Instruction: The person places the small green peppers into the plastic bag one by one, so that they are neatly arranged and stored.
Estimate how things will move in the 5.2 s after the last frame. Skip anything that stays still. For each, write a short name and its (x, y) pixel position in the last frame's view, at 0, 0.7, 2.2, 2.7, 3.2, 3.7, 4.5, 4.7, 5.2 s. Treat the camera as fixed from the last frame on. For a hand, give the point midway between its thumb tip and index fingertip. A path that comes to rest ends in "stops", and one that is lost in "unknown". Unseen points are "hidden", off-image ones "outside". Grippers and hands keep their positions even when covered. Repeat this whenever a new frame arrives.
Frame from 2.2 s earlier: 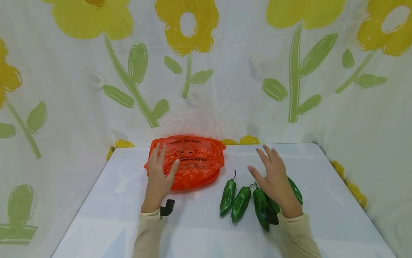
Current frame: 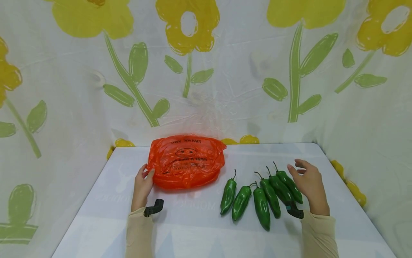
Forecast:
small green pepper: (290, 186) (290, 186) (289, 185) (289, 181) (285, 177) (274, 173) (253, 162) (247, 159) (229, 155)
left hand: (146, 167) (147, 168) (151, 167) (152, 167) stops
right hand: (292, 164) (290, 173) (290, 179) (291, 175) (288, 170) (277, 166) (257, 156) (251, 153) (233, 150)

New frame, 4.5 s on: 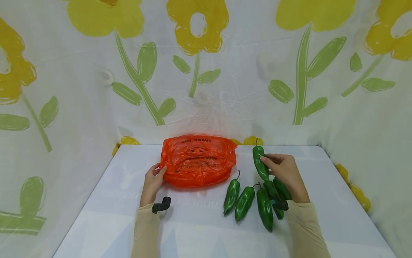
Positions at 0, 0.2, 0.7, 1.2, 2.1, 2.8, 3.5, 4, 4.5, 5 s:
small green pepper: (260, 163) (255, 160) (237, 156) (224, 154) (200, 154) (189, 158) (186, 161) (183, 164) (179, 166) (179, 167)
right hand: (261, 157) (256, 154) (238, 151) (224, 149) (199, 151) (188, 154) (185, 158) (181, 161) (178, 164) (177, 165)

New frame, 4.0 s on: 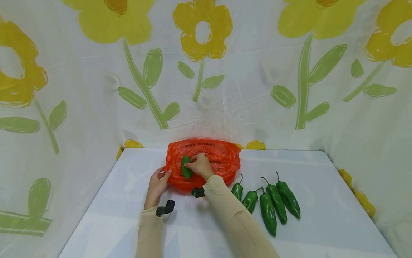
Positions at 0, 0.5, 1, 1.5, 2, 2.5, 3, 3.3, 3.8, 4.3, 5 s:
right hand: (185, 165) (181, 167) (180, 168) (181, 169) (181, 169) (184, 159) (197, 153) (217, 151) (251, 155) (275, 159) (287, 166)

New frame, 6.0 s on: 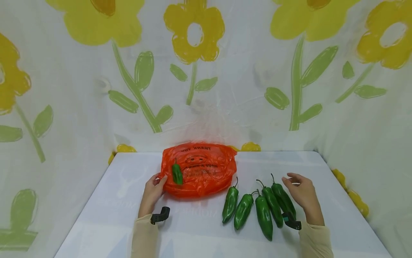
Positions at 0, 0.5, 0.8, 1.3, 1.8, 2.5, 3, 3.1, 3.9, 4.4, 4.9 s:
small green pepper: (284, 201) (284, 201) (284, 201) (283, 202) (283, 202) (283, 197) (281, 195) (280, 195) (272, 188) (267, 184) (257, 176)
right hand: (285, 177) (283, 183) (281, 187) (281, 196) (281, 199) (283, 194) (281, 191) (280, 190) (272, 182) (268, 179) (258, 171)

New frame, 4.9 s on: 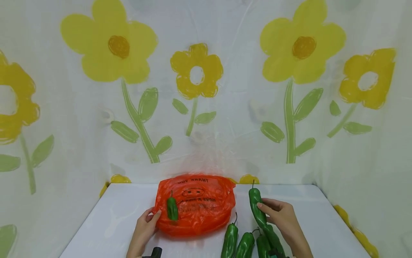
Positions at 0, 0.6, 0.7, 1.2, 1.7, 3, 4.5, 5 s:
small green pepper: (257, 207) (243, 203) (241, 202) (228, 197) (217, 192) (200, 191) (191, 198) (188, 201)
right hand: (258, 202) (244, 197) (242, 196) (228, 191) (217, 187) (199, 186) (191, 194) (187, 198)

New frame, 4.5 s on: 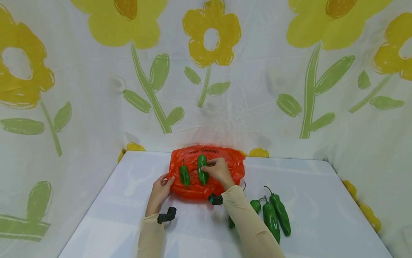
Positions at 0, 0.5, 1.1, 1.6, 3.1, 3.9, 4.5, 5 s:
small green pepper: (202, 170) (199, 172) (197, 175) stops
right hand: (202, 167) (199, 170) (195, 175) (194, 176) (193, 179) (193, 178) (196, 172) (200, 166)

